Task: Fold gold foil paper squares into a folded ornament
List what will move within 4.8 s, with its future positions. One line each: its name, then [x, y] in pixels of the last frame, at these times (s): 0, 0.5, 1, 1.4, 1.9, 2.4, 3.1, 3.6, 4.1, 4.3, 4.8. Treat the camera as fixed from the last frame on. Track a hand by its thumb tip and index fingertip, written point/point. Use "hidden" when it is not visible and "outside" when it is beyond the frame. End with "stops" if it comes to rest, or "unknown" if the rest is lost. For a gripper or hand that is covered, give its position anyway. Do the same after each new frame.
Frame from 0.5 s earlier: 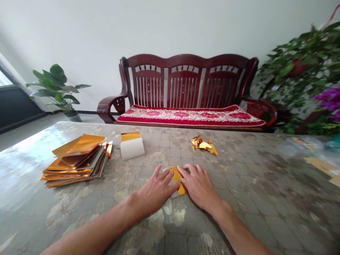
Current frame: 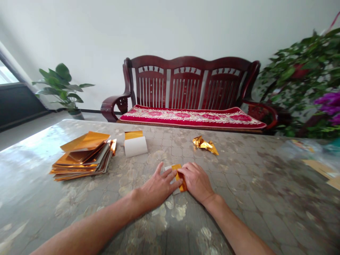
small folded gold foil sheet with white backing: [177, 178] [177, 179] [175, 173] [176, 169] [176, 169] [176, 167] [174, 166] stops
left hand: [173, 188]/[183, 182] [171, 193]/[179, 190] [163, 181]/[173, 183] [166, 178]/[172, 176] [165, 179]/[170, 178] [168, 180]/[171, 179] [169, 178]/[168, 181] [164, 182]/[169, 180] [162, 180]/[170, 178] [162, 179]/[170, 178] [162, 182]/[169, 182]
right hand: [183, 172]/[178, 171] [185, 177]/[177, 173] [181, 185]/[177, 184] [176, 180]/[174, 180] [177, 181]/[176, 182] [176, 178]/[178, 182] [174, 176]/[176, 179] [173, 173]/[172, 175] stops

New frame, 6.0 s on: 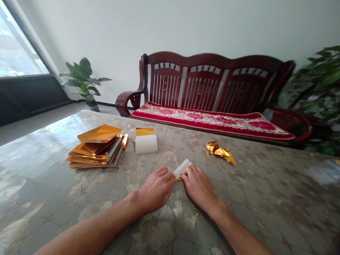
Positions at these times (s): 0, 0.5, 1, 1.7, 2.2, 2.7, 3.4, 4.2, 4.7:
left hand: [171, 186]/[174, 188] [178, 178]/[174, 183] [175, 177]/[174, 182] [176, 175]/[174, 179] [176, 176]/[176, 177] [180, 179]/[183, 180] [181, 179]/[181, 180] [180, 178]/[181, 179] [176, 188]/[178, 185]

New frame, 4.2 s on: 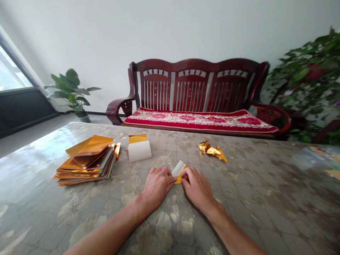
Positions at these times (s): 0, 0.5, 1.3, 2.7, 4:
small folded gold foil sheet with white backing: [179, 172] [177, 173] [179, 174] [181, 184] [183, 188]
left hand: [175, 182]/[177, 183] [172, 192]/[174, 188] [172, 192]/[176, 189] [175, 194]/[183, 185] [179, 197]/[185, 190]

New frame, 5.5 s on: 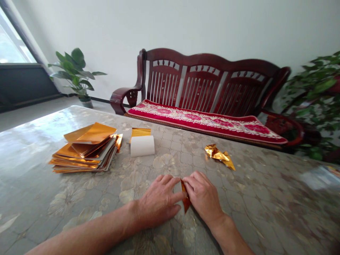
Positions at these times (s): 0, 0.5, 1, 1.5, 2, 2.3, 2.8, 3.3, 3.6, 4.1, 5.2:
left hand: [177, 204]/[187, 196] [178, 204]/[185, 196] [177, 204]/[184, 197] [178, 205]/[185, 197] [178, 205]/[186, 198] [178, 205]/[186, 197] [178, 206]/[185, 194] [180, 190]/[183, 187] [179, 190]/[183, 186] [177, 190]/[183, 183] [175, 195]/[189, 190]
right hand: [187, 181]/[183, 182] [186, 182]/[183, 184] [187, 182]/[185, 188] [188, 184]/[183, 186] [192, 186]/[185, 186] [191, 186]/[183, 187] [190, 187]/[183, 189] [193, 188]/[185, 192] [196, 188]/[189, 195] [204, 193]/[192, 194] [198, 187]/[193, 185]

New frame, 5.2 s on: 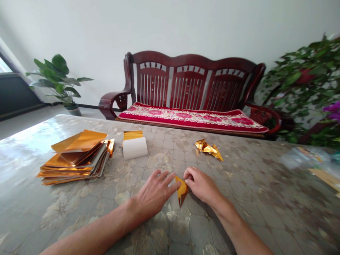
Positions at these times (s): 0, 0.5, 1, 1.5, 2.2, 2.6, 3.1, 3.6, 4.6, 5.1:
small folded gold foil sheet with white backing: [181, 191] [181, 189] [178, 184] [179, 180] [178, 179] [179, 179] [178, 178] [178, 177] [179, 178] [183, 179]
left hand: [170, 190]/[182, 183] [166, 189]/[175, 184] [167, 187]/[174, 185] [175, 181]/[174, 185] [171, 177]/[173, 174] [176, 185]/[173, 184] [173, 185]/[175, 184] [172, 184]/[174, 184] [173, 174]/[171, 180] [178, 178]/[177, 181]
right hand: [190, 180]/[186, 179] [189, 205]/[182, 192] [190, 193]/[179, 184] [189, 183]/[185, 188] [190, 179]/[190, 182] [187, 181]/[186, 186] [187, 183]/[184, 185] [184, 181]/[184, 184] [187, 175]/[188, 181] [190, 174]/[186, 178]

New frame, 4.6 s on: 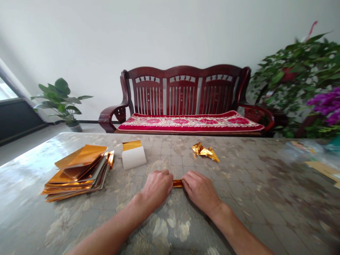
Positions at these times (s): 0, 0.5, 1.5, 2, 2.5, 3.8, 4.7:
left hand: [171, 179]/[169, 186] [176, 183]/[175, 187] [182, 175]/[179, 185] [181, 172]/[179, 176] [180, 169]/[178, 175] [180, 175]/[179, 182] [180, 173]/[178, 178]
right hand: [185, 179]/[186, 186] [187, 178]/[183, 183] [181, 176]/[182, 178] [181, 173]/[182, 174] [183, 174]/[177, 172] [183, 174]/[183, 177] [181, 175]/[182, 179]

